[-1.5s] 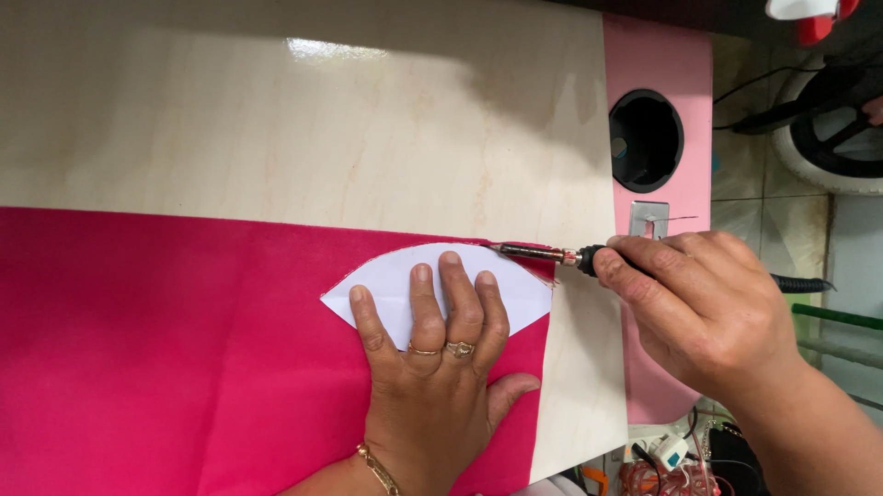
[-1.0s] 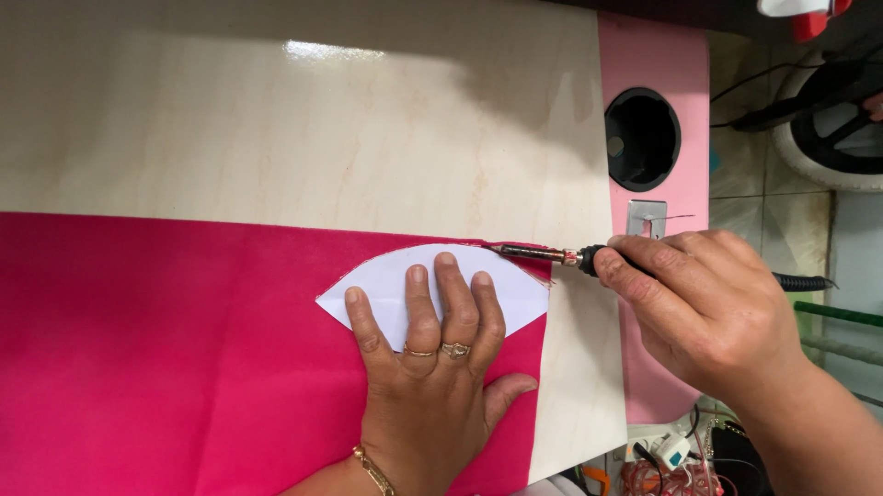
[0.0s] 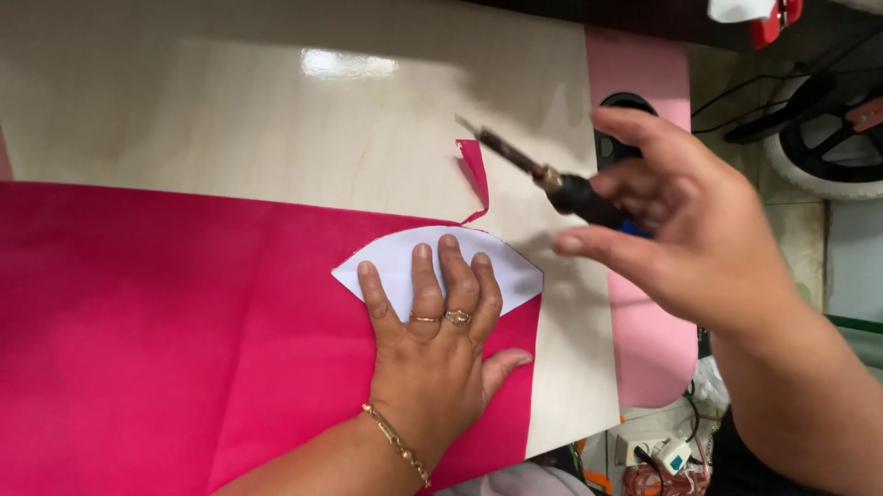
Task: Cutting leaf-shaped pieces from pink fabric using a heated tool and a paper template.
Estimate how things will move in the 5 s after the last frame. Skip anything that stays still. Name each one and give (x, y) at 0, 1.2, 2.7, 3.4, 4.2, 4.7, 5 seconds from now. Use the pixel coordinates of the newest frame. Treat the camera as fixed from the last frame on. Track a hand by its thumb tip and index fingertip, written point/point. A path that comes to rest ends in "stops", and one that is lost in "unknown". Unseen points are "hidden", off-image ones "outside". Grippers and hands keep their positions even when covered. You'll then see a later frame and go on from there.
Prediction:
soldering iron with blue and black handle: (579, 198) (453, 59) hidden (588, 490) (459, 421) (432, 392) (423, 382)
thin pink fabric strip: (475, 172) (407, 90) hidden hidden hidden hidden hidden
left hand: (531, 358)/(481, 259) (530, 352)/(478, 257) (428, 268)/(452, 252) (400, 282)/(457, 262) (392, 265)/(470, 259) stops
right hand: (564, 251)/(601, 119) (425, 93)/outside unknown

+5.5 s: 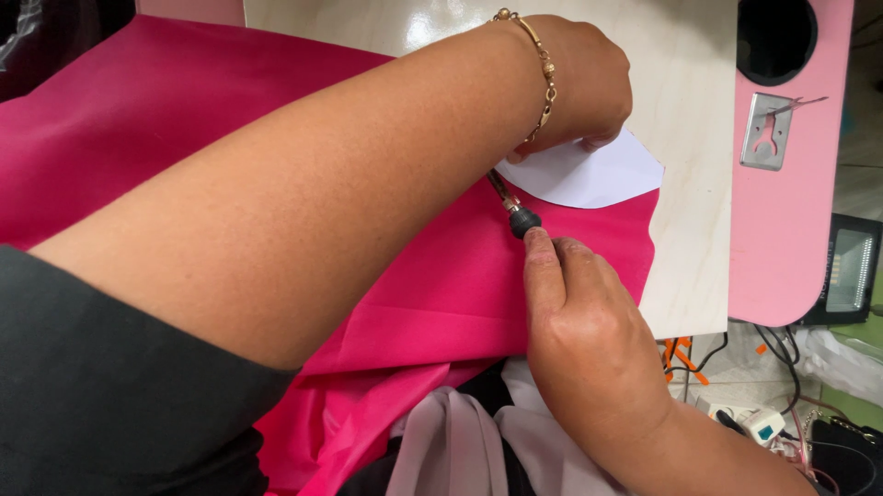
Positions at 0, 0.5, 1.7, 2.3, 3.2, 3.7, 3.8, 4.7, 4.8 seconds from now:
right hand: (560, 275)/(541, 227) (560, 271)/(539, 223) (555, 270)/(539, 222) (559, 273)/(539, 224) (569, 284)/(547, 233) (564, 280)/(546, 230) (564, 279)/(546, 229) (575, 279)/(552, 233) (579, 285)/(552, 236)

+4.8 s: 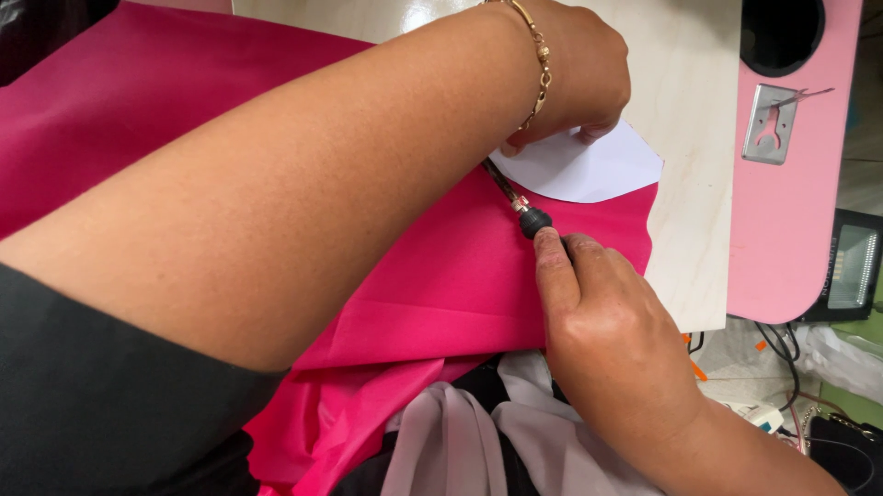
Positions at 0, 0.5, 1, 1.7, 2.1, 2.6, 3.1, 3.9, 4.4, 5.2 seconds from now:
soldering iron with blue and black handle: (534, 222) (539, 226) (544, 228) (551, 233) (548, 229) (550, 228) (555, 230) stops
left hand: (492, 128)/(579, 132) (496, 129)/(574, 132) (497, 129)/(570, 134) (498, 127)/(562, 133) (494, 128)/(562, 133) (494, 126)/(564, 134) (491, 126)/(558, 135) (495, 123)/(550, 134) (492, 124)/(549, 134) (495, 113)/(537, 133)
right hand: (577, 279)/(549, 229) (586, 280)/(554, 231) (590, 278)/(559, 234) (593, 284)/(565, 242) (591, 277)/(563, 237) (594, 279)/(565, 235) (605, 282)/(571, 238) stops

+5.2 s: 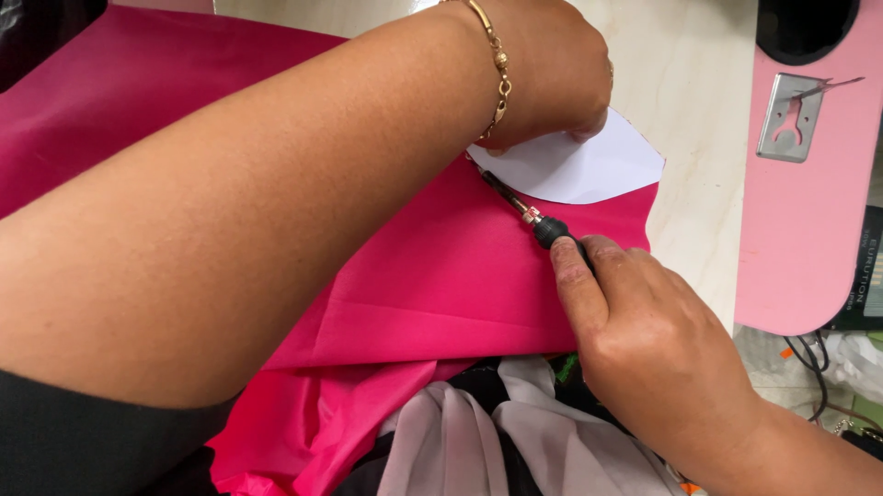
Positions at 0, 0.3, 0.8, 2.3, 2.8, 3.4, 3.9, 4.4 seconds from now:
soldering iron with blue and black handle: (552, 233) (552, 233) (558, 236) (841, 368) (699, 334) (601, 277) (572, 262) (561, 257)
left hand: (494, 105)/(540, 126) (491, 112)/(543, 126) (498, 108)/(540, 120) (472, 101)/(505, 133) (504, 116)/(521, 126) (493, 115)/(512, 130) (503, 112)/(509, 126) (498, 106)/(506, 122)
right hand: (603, 284)/(567, 238) (605, 286)/(568, 239) (616, 285)/(577, 241) (876, 466)/outside (649, 331)/(663, 296) (560, 266)/(573, 239) (534, 251)/(547, 221) (523, 246)/(536, 216)

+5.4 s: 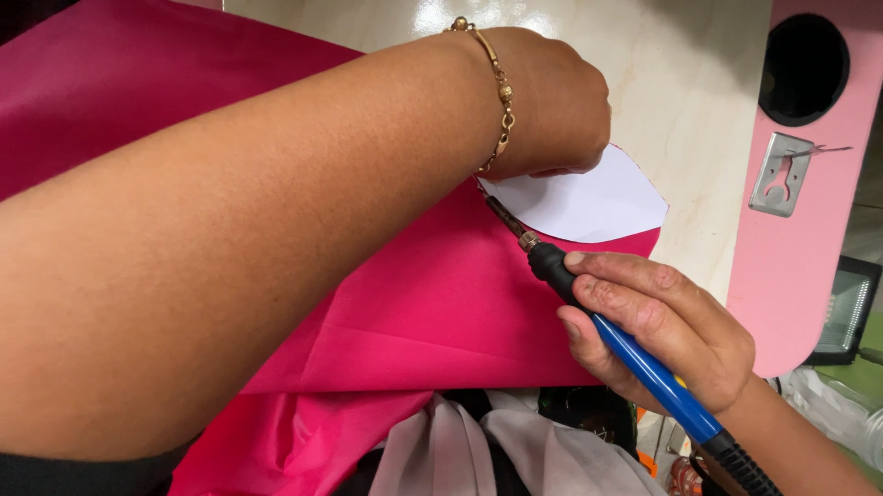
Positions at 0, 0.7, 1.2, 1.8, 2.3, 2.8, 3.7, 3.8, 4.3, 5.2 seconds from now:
soldering iron with blue and black handle: (607, 331) (603, 320) (613, 328) (619, 332) (619, 331) (625, 335) (629, 339) (629, 339) (634, 343) (644, 348)
left hand: (499, 130)/(514, 153) (493, 136)/(515, 156) (491, 133)/(517, 157) (498, 135)/(514, 152) (487, 137)/(519, 151) (488, 141)/(519, 154) (511, 161)/(549, 158) stops
right hand: (565, 308)/(583, 281) (564, 302)/(579, 275) (574, 311)/(591, 282) (579, 314)/(594, 288) (579, 312)/(591, 286) (584, 316)/(598, 291) (587, 322)/(602, 297) (588, 322)/(602, 297) (592, 324)/(606, 300) (601, 330)/(615, 303)

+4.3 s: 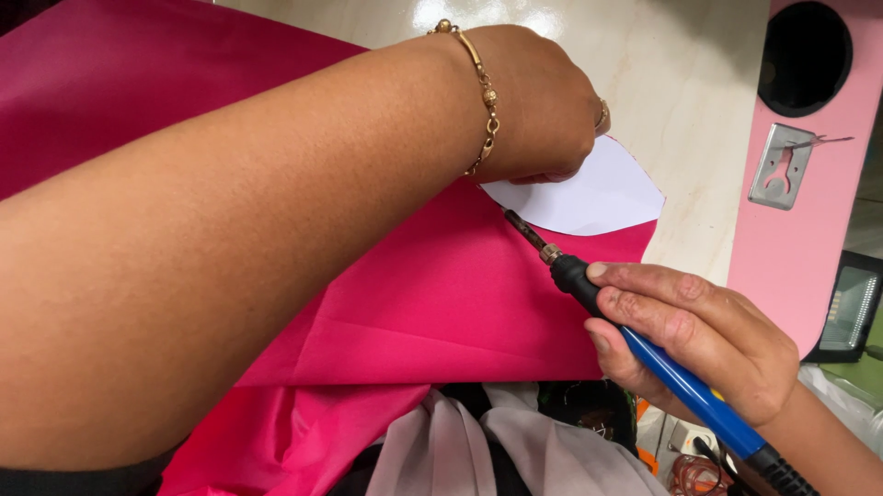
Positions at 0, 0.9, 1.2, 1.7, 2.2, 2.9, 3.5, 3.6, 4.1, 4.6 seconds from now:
soldering iron with blue and black handle: (633, 339) (643, 344) (633, 340) (634, 338) (610, 326) (617, 326) (635, 314) (637, 315) (667, 339) (724, 355)
left hand: (511, 153)/(543, 154) (512, 150)/(545, 151) (512, 148)/(543, 154) (502, 136)/(534, 149) (514, 142)/(549, 150) (512, 142)/(548, 150) (513, 138)/(543, 148) (512, 138)/(543, 148) (495, 170)/(538, 157) (476, 159)/(484, 185)
right hand: (591, 319)/(605, 295) (600, 326)/(615, 299) (594, 327)/(605, 300) (593, 322)/(605, 297) (567, 307)/(583, 282) (574, 303)/(589, 281) (581, 286)/(597, 266) (580, 287)/(596, 267) (612, 324)/(622, 289) (674, 332)/(685, 308)

